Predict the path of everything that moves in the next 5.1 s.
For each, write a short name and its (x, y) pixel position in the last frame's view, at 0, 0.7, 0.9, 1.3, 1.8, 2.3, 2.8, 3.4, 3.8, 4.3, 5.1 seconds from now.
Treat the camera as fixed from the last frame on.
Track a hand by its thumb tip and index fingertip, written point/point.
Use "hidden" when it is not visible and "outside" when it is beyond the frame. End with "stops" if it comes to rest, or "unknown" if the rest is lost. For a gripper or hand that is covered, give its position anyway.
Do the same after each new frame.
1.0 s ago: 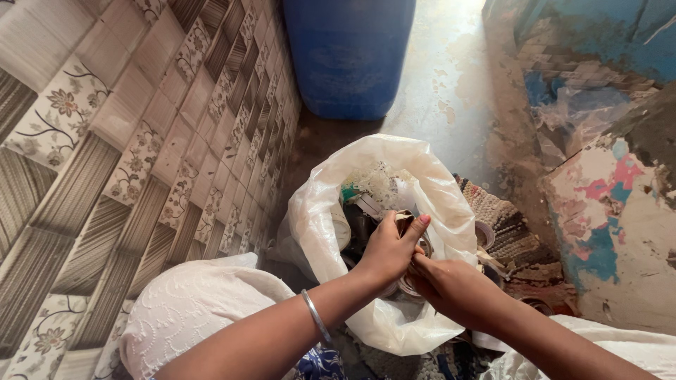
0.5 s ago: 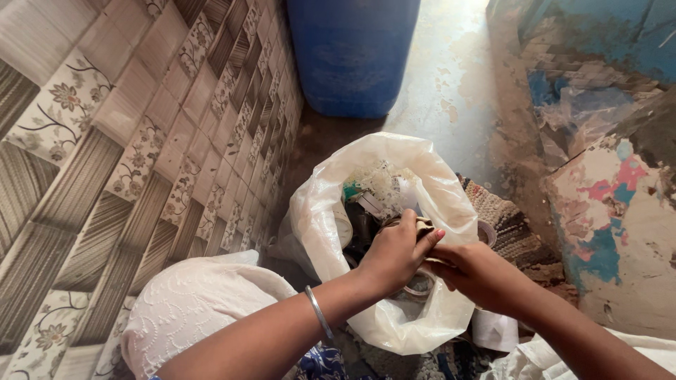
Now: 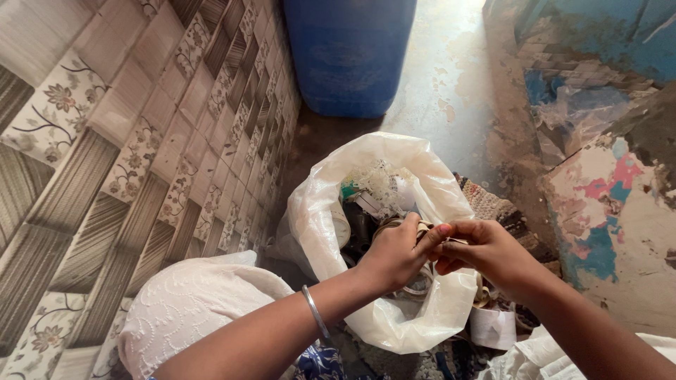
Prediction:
bunch of brown cardboard tape-core strips: (426, 233) (428, 241) (429, 243) (425, 230) (417, 219) (404, 211) (427, 244) (423, 247) (430, 246) (442, 232) (441, 243)
left hand: (446, 233)/(415, 240) (442, 251)/(423, 240) (438, 254)/(422, 241) (442, 241)/(425, 236) (440, 224)/(425, 220) (424, 222)/(406, 215) (432, 263)/(421, 238) (430, 264)/(408, 208) (441, 259)/(417, 206) (420, 228)/(411, 226) (427, 245)/(421, 242)
right hand: (441, 242)/(432, 245) (448, 236)/(442, 232) (451, 230)/(446, 227) (455, 223)/(449, 222) (445, 233)/(438, 239) (444, 239)/(440, 224) (431, 256)/(421, 230) (426, 258)/(413, 240) (438, 251)/(427, 242) (461, 236)/(459, 228) (441, 248)/(449, 244)

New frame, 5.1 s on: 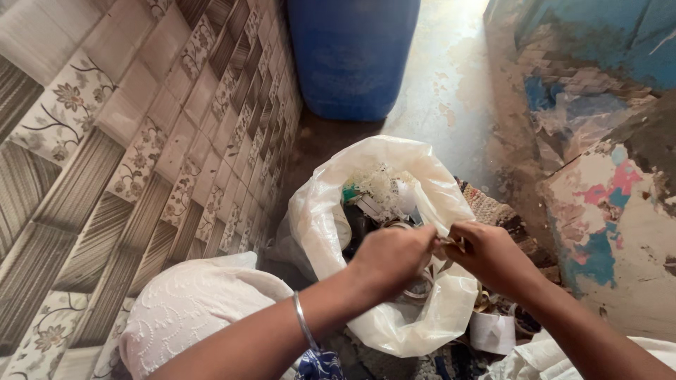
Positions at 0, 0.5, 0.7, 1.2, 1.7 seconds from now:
left hand: (430, 248)/(423, 244) (430, 235)/(433, 251) (430, 236)/(435, 255) (435, 226)/(440, 266) (443, 227)/(432, 234)
right hand: (442, 251)/(451, 246) (435, 259)/(428, 248) (440, 255)/(435, 248) (442, 251)/(437, 244) (443, 247)/(440, 234)

